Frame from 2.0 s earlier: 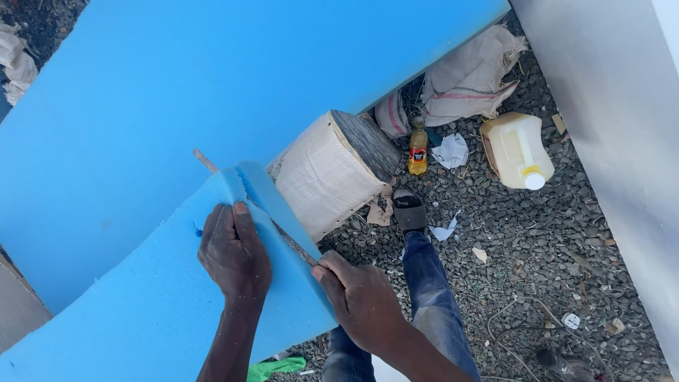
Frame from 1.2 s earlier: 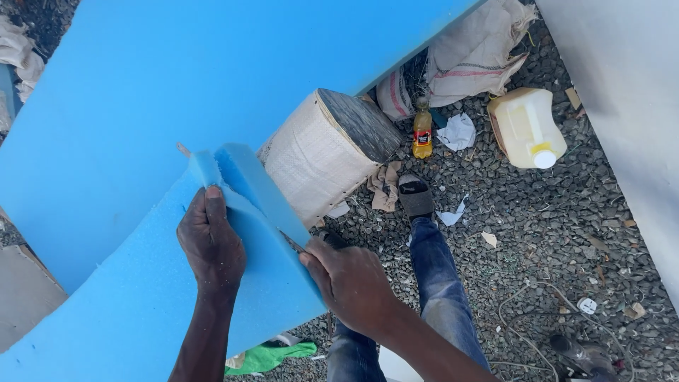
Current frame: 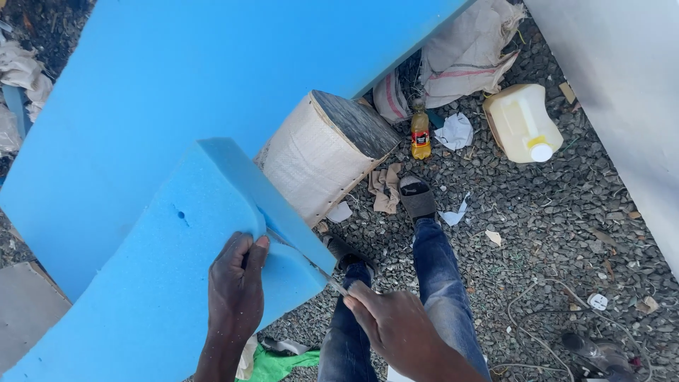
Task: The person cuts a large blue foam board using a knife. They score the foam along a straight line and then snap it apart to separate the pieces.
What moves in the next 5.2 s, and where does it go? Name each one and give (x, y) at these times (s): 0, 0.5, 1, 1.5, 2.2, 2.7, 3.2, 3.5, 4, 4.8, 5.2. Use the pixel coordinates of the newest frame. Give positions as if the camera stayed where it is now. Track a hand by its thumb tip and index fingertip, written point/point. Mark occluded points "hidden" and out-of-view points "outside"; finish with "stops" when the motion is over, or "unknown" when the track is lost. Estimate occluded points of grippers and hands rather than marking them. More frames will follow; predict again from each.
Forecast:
long metal knife: (310, 262) (320, 287) (299, 291) (273, 252) (283, 307) (265, 310) (255, 304) (246, 285) (224, 296) (206, 319) (192, 341)
long narrow blue foam slab: (159, 286) (153, 288) (150, 310) (145, 303) (148, 301) (139, 282) (138, 295) (147, 311) (141, 342) (112, 320) (108, 333)
left hand: (263, 240)/(251, 269) (255, 238)/(236, 267) (240, 234)/(221, 265) (237, 243)/(223, 270) (213, 243)/(207, 264) (187, 222)/(192, 216) (253, 281)/(233, 287) (234, 269)/(215, 290) (196, 282)/(183, 298) (151, 246)/(149, 267) (157, 262)/(152, 274)
right hand: (348, 303)/(351, 306) (344, 326)/(339, 319) (314, 329)/(314, 325) (297, 294)/(291, 282) (288, 338)/(288, 335) (271, 355)/(271, 348) (261, 344)/(261, 345) (253, 309)/(252, 299) (225, 322)/(230, 315) (200, 357)/(201, 353) (183, 367)/(182, 364)

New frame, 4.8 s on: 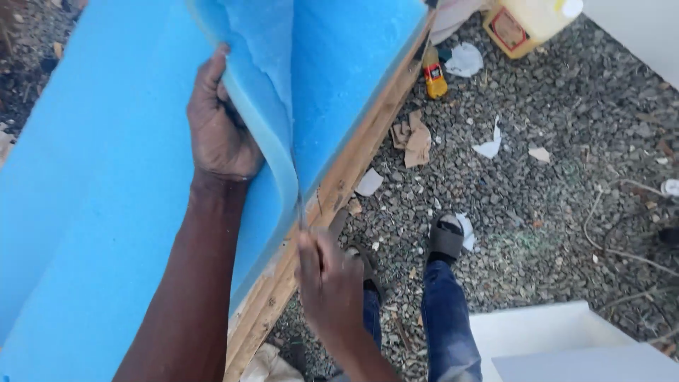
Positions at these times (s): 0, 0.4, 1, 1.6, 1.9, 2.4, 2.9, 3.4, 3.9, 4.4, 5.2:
long metal knife: (298, 191) (276, 252) (268, 213) (242, 296) (244, 239) (223, 345) (215, 312) (193, 340) outside outside outside
long narrow blue foam slab: (164, 202) (161, 218) (158, 221) (154, 251) (144, 274) (122, 294) (97, 379) outside outside outside outside
left hand: (219, 52)/(213, 102) (234, 57)/(225, 91) (258, 179)/(235, 203) (232, 157)/(205, 190) (214, 160)/(216, 184) (267, 296)/(194, 277) (199, 293)/(171, 316) (182, 299)/(152, 318) (143, 282)/(126, 301) (160, 338)/(149, 320) outside
right hand: (303, 242)/(295, 260) (273, 289)/(266, 299) (266, 249)/(256, 268) (234, 332)/(229, 344) (239, 297)/(230, 305) (215, 377)/(211, 380) (211, 342)/(208, 345) (186, 377)/outside outside outside outside

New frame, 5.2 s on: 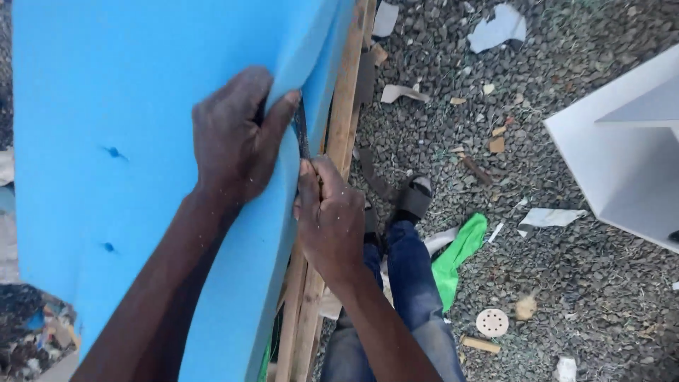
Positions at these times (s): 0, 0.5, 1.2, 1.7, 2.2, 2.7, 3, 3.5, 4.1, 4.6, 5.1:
long metal knife: (301, 127) (295, 187) (270, 147) (261, 205) (258, 255) (251, 308) (267, 258) (256, 273) (267, 358) outside outside
long narrow blue foam slab: (186, 191) (191, 180) (168, 190) (149, 208) (149, 225) (156, 274) (167, 327) (172, 343) (177, 365) (161, 377) (154, 366)
left hand: (296, 91)/(261, 116) (284, 92)/(249, 120) (266, 115)/(224, 140) (233, 108)/(204, 148) (203, 99)/(184, 141) (247, 285)/(220, 302) (257, 250)/(235, 276) (237, 253)/(218, 281) (225, 255)/(210, 277) (248, 349)/(223, 361) (215, 353)/(195, 379)
right hand: (303, 173)/(300, 194) (289, 229)/(285, 243) (268, 164)/(269, 177) (258, 228)/(255, 241) (249, 284)/(248, 298) (248, 324)/(248, 320) (276, 287)/(269, 287) (266, 319)/(260, 318) (263, 379)/outside outside outside

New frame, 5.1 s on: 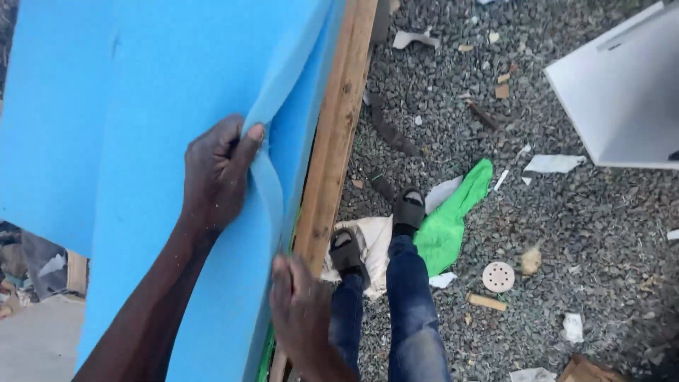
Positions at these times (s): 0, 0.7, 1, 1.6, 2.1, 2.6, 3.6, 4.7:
long metal knife: (283, 242) (268, 303) (274, 318) (258, 317) (245, 310) outside outside outside
long narrow blue foam slab: (186, 138) (178, 184) (182, 206) (176, 274) (173, 277) (162, 330) (166, 340) outside
left hand: (259, 130)/(232, 161) (243, 115)/(232, 142) (289, 250)/(235, 245) (237, 258)/(215, 283) (214, 261)/(205, 287) (257, 313)/(212, 320) (199, 364)/outside outside
right hand: (280, 270)/(275, 284) (266, 321)/(262, 335) (270, 345)/(266, 353) (259, 373)/(253, 364) (252, 373)/(245, 378) outside outside outside

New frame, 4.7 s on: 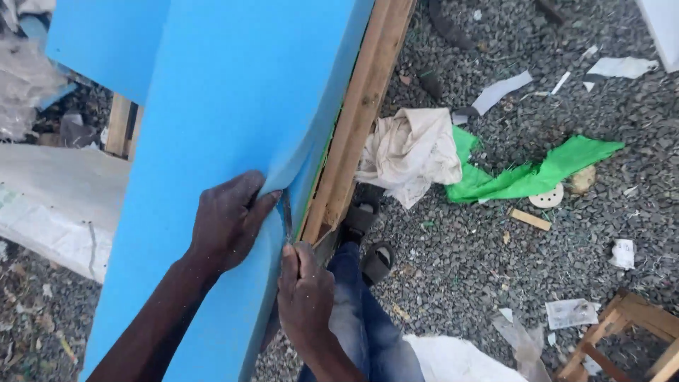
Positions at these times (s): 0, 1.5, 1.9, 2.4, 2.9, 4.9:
long metal knife: (286, 218) (250, 319) (240, 361) (246, 329) outside hidden
long narrow blue foam slab: (239, 95) (209, 169) (215, 174) (214, 171) (219, 194) (238, 200)
left hand: (273, 189)/(253, 200) (254, 283)/(235, 285) (231, 277)/(204, 291) (225, 271)/(208, 286) (265, 367)/(227, 333) (239, 279)/(242, 269)
right hand: (287, 249)/(281, 256) (248, 348)/(244, 357) (237, 377)/(233, 378) (242, 368)/(237, 381) outside unknown

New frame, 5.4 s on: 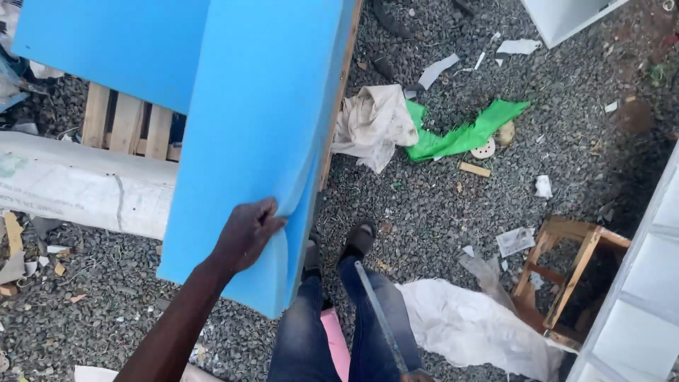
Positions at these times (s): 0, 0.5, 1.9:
long metal knife: hidden (486, 169) outside
long narrow blue foam slab: (265, 69) (257, 39) outside
left hand: (285, 218)/(266, 225) (286, 277)/(274, 272) outside

